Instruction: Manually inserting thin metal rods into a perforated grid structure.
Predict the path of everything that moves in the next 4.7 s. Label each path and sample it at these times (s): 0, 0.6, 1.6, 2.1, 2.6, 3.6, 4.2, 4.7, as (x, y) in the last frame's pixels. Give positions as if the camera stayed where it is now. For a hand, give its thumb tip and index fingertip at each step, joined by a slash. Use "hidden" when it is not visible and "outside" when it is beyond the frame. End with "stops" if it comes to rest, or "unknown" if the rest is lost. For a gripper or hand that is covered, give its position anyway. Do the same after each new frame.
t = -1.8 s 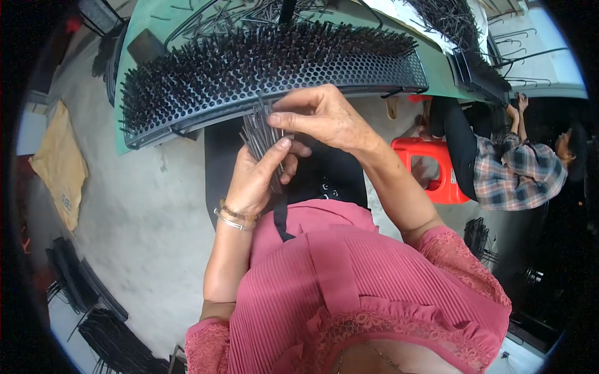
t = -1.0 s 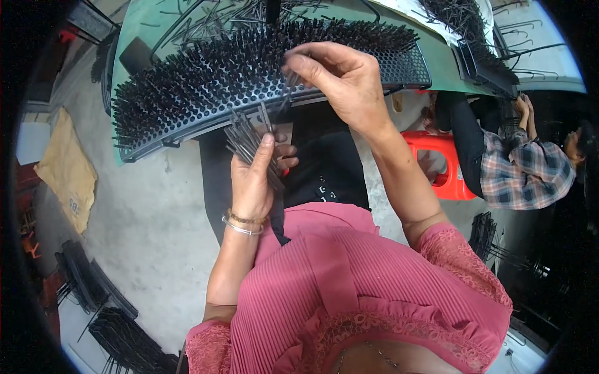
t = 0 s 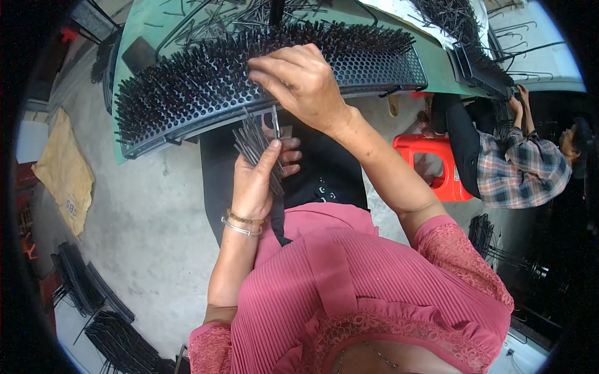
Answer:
bundle of thin metal rods: (257, 150) (258, 149) (274, 142) (276, 143) (281, 142) (278, 144) (292, 131) (295, 128)
few thin metal rods: hidden hidden hidden hidden hidden hidden (309, 106) (332, 49)
left hand: (277, 142)/(277, 133) (276, 141)/(279, 132) (297, 141)/(301, 132) (299, 142)/(303, 135) (302, 139)/(307, 132) (296, 141)/(304, 136) (313, 127)/(321, 124) (315, 123)/(322, 119)
right hand: (259, 77)/(259, 64) (275, 74)/(273, 63) (281, 78)/(279, 59) (274, 75)/(271, 59) (285, 72)/(287, 60) (283, 72)/(280, 59) (311, 107)/(308, 105) (340, 38)/(337, 29)

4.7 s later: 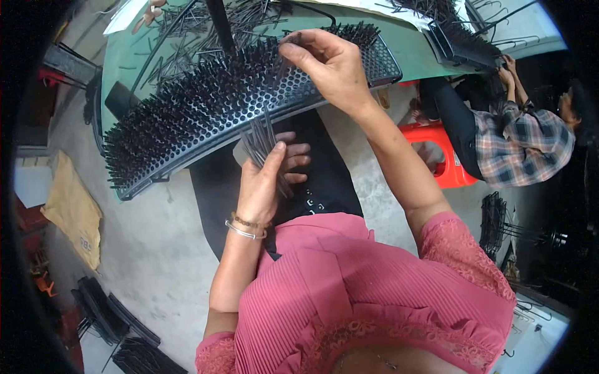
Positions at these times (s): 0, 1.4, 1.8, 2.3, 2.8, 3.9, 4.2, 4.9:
left hand: (281, 142)/(291, 135) (282, 152)/(292, 146) (290, 152)/(298, 146) (283, 145)/(293, 139) (276, 141)/(283, 132) (277, 143)/(283, 132) (272, 142)/(281, 131) (278, 154)/(286, 139)
right hand: (286, 53)/(283, 44) (273, 81)/(265, 66) (265, 84)/(258, 63) (267, 83)/(268, 67) (274, 76)/(275, 39) (273, 82)/(275, 75) (269, 109)/(274, 98) (263, 73)/(263, 60)

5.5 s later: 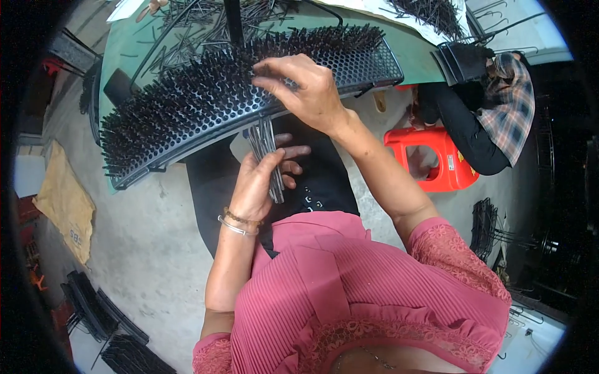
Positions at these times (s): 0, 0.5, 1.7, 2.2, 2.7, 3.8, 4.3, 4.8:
bundle of thin metal rods: (267, 152) (267, 152) (272, 147) (278, 141) (275, 145) (275, 146) (269, 144) (268, 147)
few thin metal rods: hidden hidden (288, 92) (286, 65) (287, 67) hidden hidden hidden
left hand: (282, 149)/(289, 137) (282, 148)/(290, 137) (287, 136)/(297, 130) (288, 135)/(297, 130) (284, 139)/(294, 131) (284, 140)/(294, 132) (278, 135)/(287, 126) (279, 140)/(286, 130)
right hand: (261, 85)/(261, 68) (259, 84)/(257, 67) (294, 76)/(287, 68) (292, 56)/(289, 45) (295, 55)/(293, 44) (278, 80)/(272, 64) (279, 70)/(283, 61) (276, 71)/(279, 63)

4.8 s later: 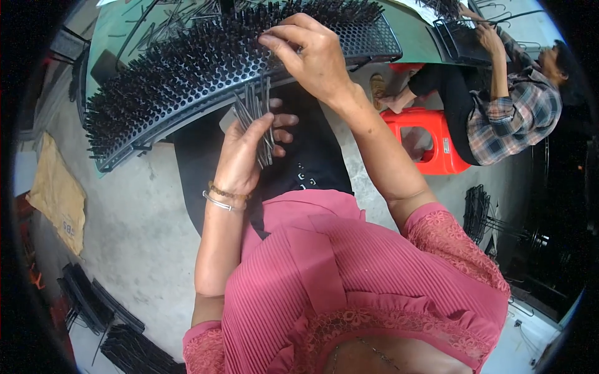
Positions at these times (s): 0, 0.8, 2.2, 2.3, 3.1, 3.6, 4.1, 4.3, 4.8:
bundle of thin metal rods: (256, 121) (251, 123) (258, 124) (258, 120) (312, 75) (318, 72) (319, 74) (318, 74) (314, 95)
few thin metal rods: hidden hidden hidden hidden hidden (334, 53) (329, 58) (338, 50) (322, 14)
left hand: (269, 113)/(277, 103) (264, 111)/(274, 103) (266, 118)/(277, 110) (268, 112)/(277, 106) (329, 80)/(331, 85) (330, 75)/(330, 78) (330, 78)/(329, 77) (325, 77)/(330, 78) (326, 91)/(329, 85)
right hand: (267, 41)/(271, 33) (270, 58)/(266, 50) (249, 57)/(247, 40) (265, 67)/(265, 53) (327, 52)/(319, 52) (345, 41)/(335, 38) (334, 46)/(327, 43) (352, 30)/(341, 28) (336, 3)/outside

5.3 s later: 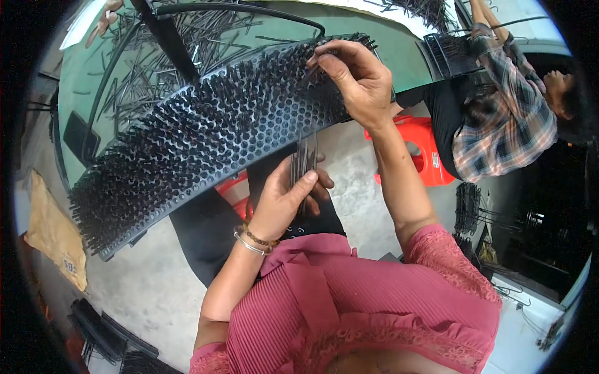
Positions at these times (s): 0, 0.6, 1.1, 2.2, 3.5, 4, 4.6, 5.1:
bundle of thin metal rods: (302, 168) (300, 165) (298, 163) (307, 156) (309, 155) (307, 157) (304, 160) (302, 162)
few thin metal rods: (310, 73) (298, 82) hidden hidden hidden hidden hidden hidden
few thin metal rods: hidden hidden hidden hidden (334, 97) (329, 66) (319, 69) (315, 70)
left hand: (315, 171)/(320, 158) (308, 167)/(315, 158) (308, 169)/(313, 158) (321, 145)/(325, 139) (318, 149)/(325, 145) unknown
right hand: (325, 60)/(319, 49) (310, 72)/(304, 62) (296, 100)/(291, 81) (320, 66)/(335, 33) (342, 90)/(335, 85) (334, 66)/(334, 56) (319, 79)/(321, 65) (323, 78)/(320, 63)

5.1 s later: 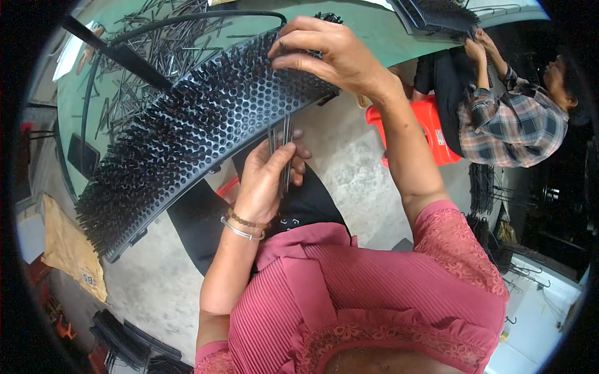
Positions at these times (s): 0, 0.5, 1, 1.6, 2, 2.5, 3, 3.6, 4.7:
few thin metal rods: (275, 58) (305, 40) (279, 112) (278, 44) hidden hidden hidden hidden hidden
left hand: (293, 144)/(300, 134) (272, 136)/(293, 131) (281, 138)/(291, 131) (284, 142)/(290, 137) (286, 144)/(292, 136) unknown
right hand: (285, 64)/(279, 50) (296, 55)/(301, 47) (280, 118)/(284, 114) (286, 50)/(281, 42) (285, 59)/(280, 48) (283, 67)/(277, 56) (280, 72)/(273, 58) (306, 86)/(301, 85) (292, 61)/(292, 44)

